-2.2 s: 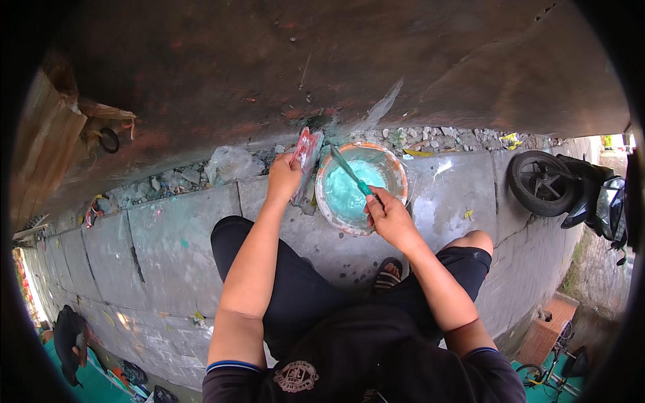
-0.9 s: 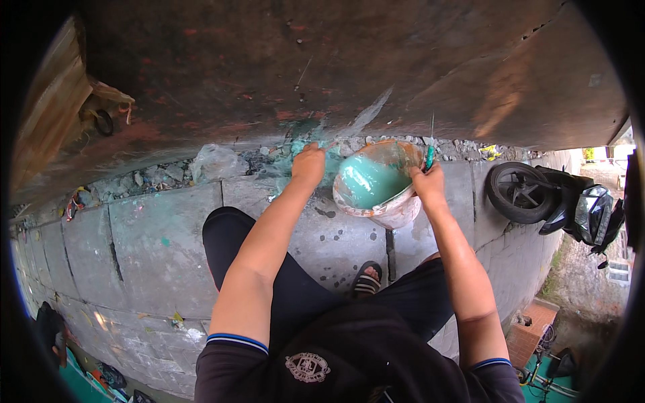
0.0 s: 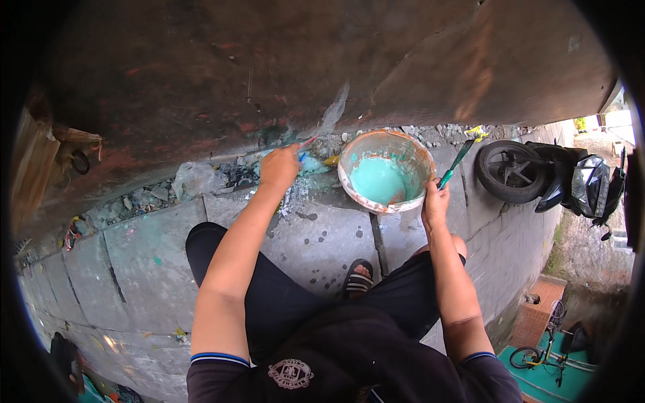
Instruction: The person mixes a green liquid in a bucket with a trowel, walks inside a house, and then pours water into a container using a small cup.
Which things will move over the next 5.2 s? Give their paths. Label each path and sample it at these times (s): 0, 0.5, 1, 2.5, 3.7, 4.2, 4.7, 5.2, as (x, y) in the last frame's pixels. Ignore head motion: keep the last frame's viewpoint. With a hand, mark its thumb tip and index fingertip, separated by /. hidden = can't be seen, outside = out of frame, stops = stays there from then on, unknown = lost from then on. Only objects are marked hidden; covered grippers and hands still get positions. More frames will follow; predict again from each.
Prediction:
paint-stained orange bucket: (386, 171) (344, 176) (353, 192) stops
flat red plastic scraper: (305, 144) (285, 142) (295, 141) (321, 162) stops
green-handled putty knife: (453, 167) (408, 172) (421, 195) (356, 173) (354, 176) (375, 174) (361, 174) (370, 181)
left hand: (293, 154)/(296, 147) (272, 154)/(274, 146) (281, 148)/(284, 140) (319, 180)/(315, 170) stops
right hand: (425, 179)/(430, 178) (382, 187)/(388, 184) (414, 199)/(413, 210) (369, 181)/(367, 182) (363, 184)/(363, 183) (384, 185)/(384, 184) (373, 176)/(374, 175) (375, 180)/(376, 179)

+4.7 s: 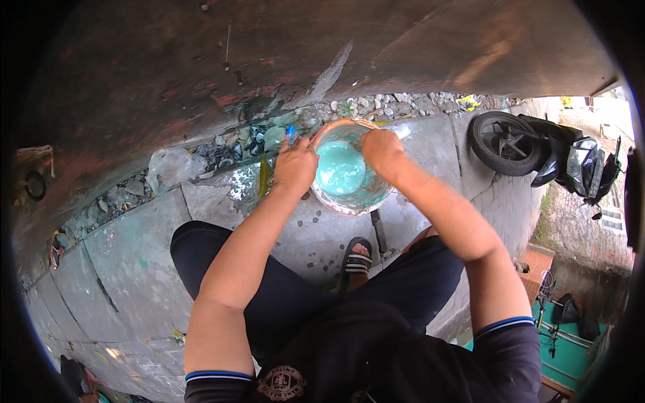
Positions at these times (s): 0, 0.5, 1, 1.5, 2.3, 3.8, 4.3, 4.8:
green-handled putty knife: (360, 147) (369, 155) (372, 175) (364, 179) (376, 183) (357, 154) (326, 168) (356, 166)
right hand: (373, 149)/(374, 148) (375, 154)/(376, 152) (382, 172)/(385, 170) (374, 182)/(378, 174) (381, 183)/(381, 182) (362, 162)/(360, 163) (332, 182)/(330, 181) (367, 170)/(366, 168)

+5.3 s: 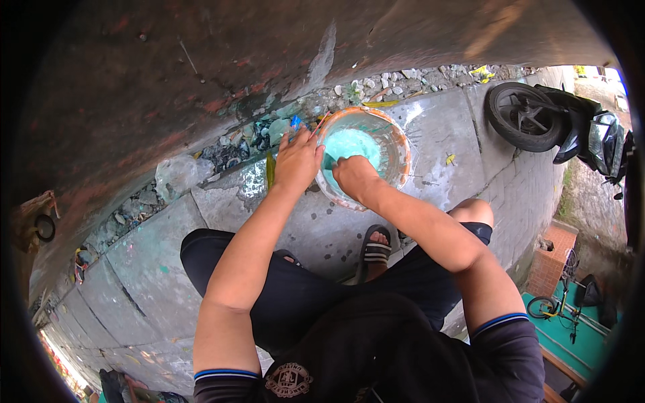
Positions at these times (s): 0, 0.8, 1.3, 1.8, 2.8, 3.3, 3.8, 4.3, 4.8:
green-handled putty knife: (332, 162) (352, 135) (375, 134) (375, 133) (381, 129) (386, 140) (378, 148) (388, 139) (384, 159)
right hand: (347, 175)/(345, 175) (369, 144)/(356, 134) (382, 146)/(368, 130) (382, 148)/(374, 131) (395, 139)/(384, 123) (403, 151)/(402, 148) (394, 158)/(393, 154) (402, 153)/(400, 147) (401, 171)/(399, 164)

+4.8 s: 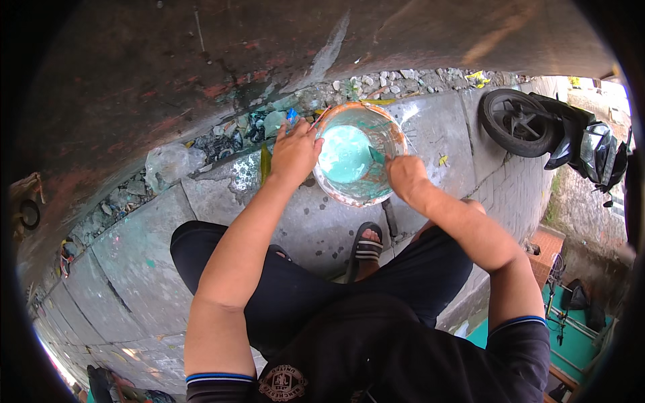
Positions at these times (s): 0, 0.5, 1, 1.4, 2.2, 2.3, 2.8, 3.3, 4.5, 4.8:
green-handled putty knife: (380, 156) (391, 167) (383, 172) (350, 170) (333, 180) (342, 182) (347, 135) (366, 178) (345, 180) (342, 148)
right hand: (396, 169)/(395, 162) (404, 186)/(401, 175) (392, 189)/(395, 187) (362, 171)/(367, 167) (348, 181)/(346, 180) (361, 180)/(358, 179) (354, 149)/(352, 148) (382, 178)/(380, 178) (358, 188)/(365, 186) (354, 152)/(360, 151)

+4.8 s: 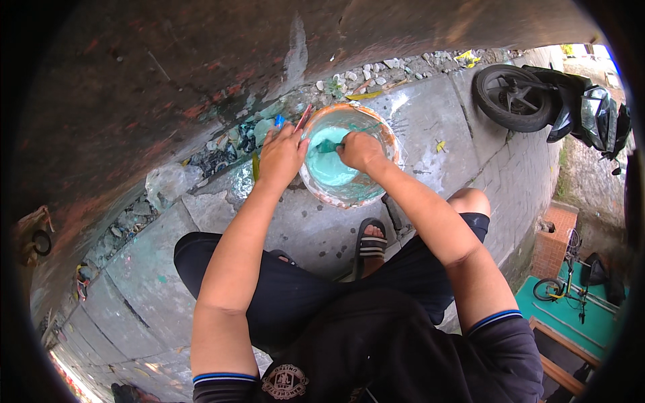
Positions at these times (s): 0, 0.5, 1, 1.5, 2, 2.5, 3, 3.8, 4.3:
paint-stained orange bucket: (350, 155) (350, 155) (350, 155) (350, 155) (350, 155) (350, 155) (347, 155) (373, 125) (421, 126)
flat red plastic scraper: (303, 118) (304, 118) (304, 120) (302, 118) (304, 118) (298, 118) (270, 130) (237, 125) (241, 122)
green-handled putty knife: (331, 147) (328, 151) (359, 152) (334, 178) (329, 141) (402, 146) (410, 140) (398, 62) (421, 45)
left hand: (308, 141)/(300, 131) (308, 140)/(300, 130) (307, 140)/(300, 130) (307, 141)/(300, 131) (307, 140)/(299, 130) (301, 135)/(294, 129) (260, 121)/(262, 119) (233, 135)/(233, 135) (239, 137)/(240, 138)
right hand: (343, 150)/(350, 148) (335, 155)/(341, 155) (371, 152)/(370, 150) (351, 177)/(349, 177) (344, 154)/(342, 154) (400, 156)/(411, 158) (395, 153)/(399, 162) (393, 87)/(405, 93) (418, 75)/(436, 70)

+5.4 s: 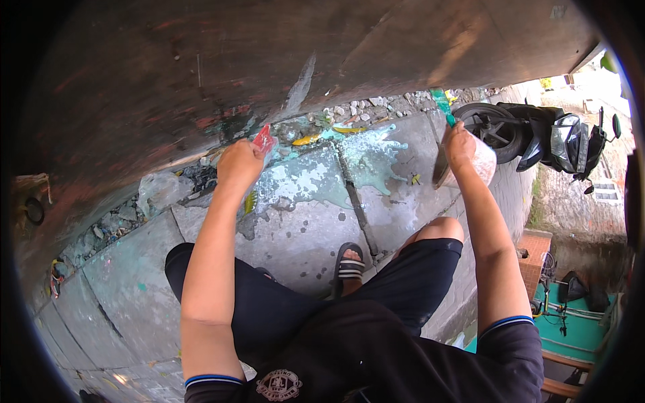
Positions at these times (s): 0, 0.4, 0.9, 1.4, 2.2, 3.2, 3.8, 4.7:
paint-stained orange bucket: (468, 163) (433, 142) (456, 158) (468, 202) outside outside hidden outside
flat red plastic scraper: (262, 144) (259, 155) (269, 218) (435, 313) outside hidden hidden outside
green-handled putty knife: (444, 108) (388, 132) (494, 161) (509, 167) hidden hidden hidden outside
left hand: (258, 152)/(258, 154) (253, 165)/(251, 165) (257, 231)/(256, 215) (384, 356)/(377, 324) outside outside unknown
right hand: (456, 126)/(456, 131) (408, 147)/(411, 138) (480, 173)/(483, 179) (498, 206)/(503, 207) outside unknown

